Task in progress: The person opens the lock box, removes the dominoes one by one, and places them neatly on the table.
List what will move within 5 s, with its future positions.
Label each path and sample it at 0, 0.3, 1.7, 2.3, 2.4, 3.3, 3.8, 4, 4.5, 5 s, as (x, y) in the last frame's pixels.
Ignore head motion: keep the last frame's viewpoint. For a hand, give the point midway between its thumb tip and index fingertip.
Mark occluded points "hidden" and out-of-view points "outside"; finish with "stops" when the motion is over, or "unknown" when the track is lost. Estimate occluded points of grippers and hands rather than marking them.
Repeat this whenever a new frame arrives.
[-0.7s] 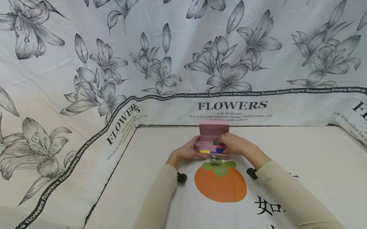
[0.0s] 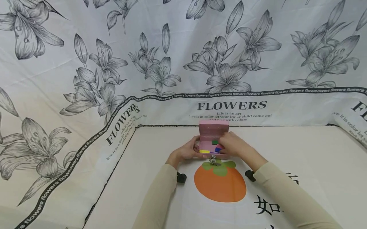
purple domino: (213, 153) (213, 153) (213, 151) (213, 148) (212, 148) (210, 148) (210, 148) (211, 148) (210, 148) (212, 144)
right hand: (226, 150) (225, 151) (221, 150) (220, 149) (219, 148) (216, 147) (216, 148) (215, 149) (215, 150) (214, 145)

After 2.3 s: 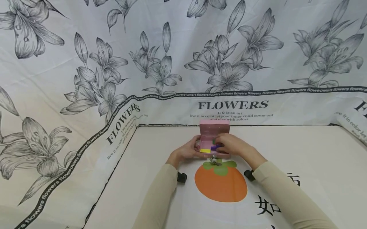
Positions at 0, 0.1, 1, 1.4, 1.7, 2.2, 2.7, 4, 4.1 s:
purple domino: (213, 148) (213, 147) (211, 148) (211, 148) (212, 148) (211, 148) (213, 144) (225, 141) (226, 141)
right hand: (221, 149) (220, 148) (217, 147) (217, 148) (216, 149) (216, 150) (215, 144) (230, 141) (231, 142)

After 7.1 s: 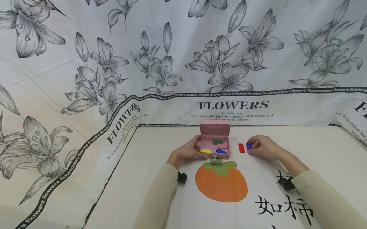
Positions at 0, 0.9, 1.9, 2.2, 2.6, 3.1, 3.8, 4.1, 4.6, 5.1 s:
right hand: (252, 147) (251, 147) (243, 145) (237, 145) (230, 144) (223, 144) (218, 143) (216, 144) (212, 147) (210, 150)

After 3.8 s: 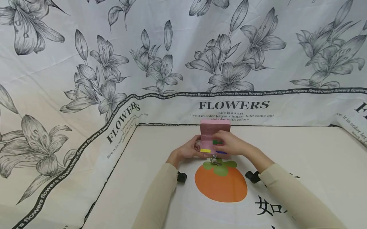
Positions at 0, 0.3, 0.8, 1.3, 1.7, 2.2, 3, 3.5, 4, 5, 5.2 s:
yellow domino: (205, 151) (205, 151) (205, 151) (204, 150) (205, 149) (205, 149) (205, 149) (206, 148) (205, 147) (213, 143) (215, 143)
right hand: (218, 143) (216, 144) (213, 147) (210, 150) (211, 149) (212, 149) (210, 149) (210, 150) (209, 149) (217, 144) (219, 144)

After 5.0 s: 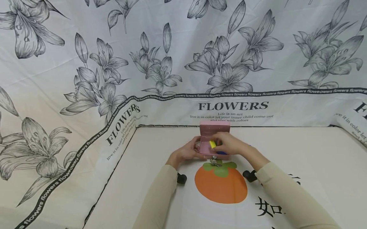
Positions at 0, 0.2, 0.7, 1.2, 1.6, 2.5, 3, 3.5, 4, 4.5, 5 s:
yellow domino: (213, 144) (215, 144) (223, 144) (233, 146) (241, 146) (256, 147) stops
right hand: (216, 144) (218, 145) (226, 144) (237, 147) (244, 148) (259, 149) (259, 149) (259, 150) (259, 149) (261, 148) (255, 147)

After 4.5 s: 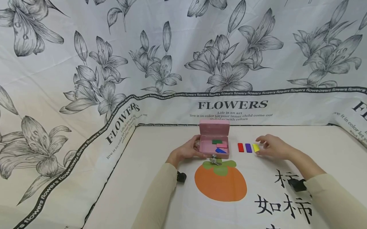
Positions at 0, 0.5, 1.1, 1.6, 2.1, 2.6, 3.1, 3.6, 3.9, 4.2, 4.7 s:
right hand: (260, 147) (254, 146) (239, 146) (228, 145) (225, 146) (226, 150) (224, 150) (224, 151) (223, 152) (225, 150) (220, 149)

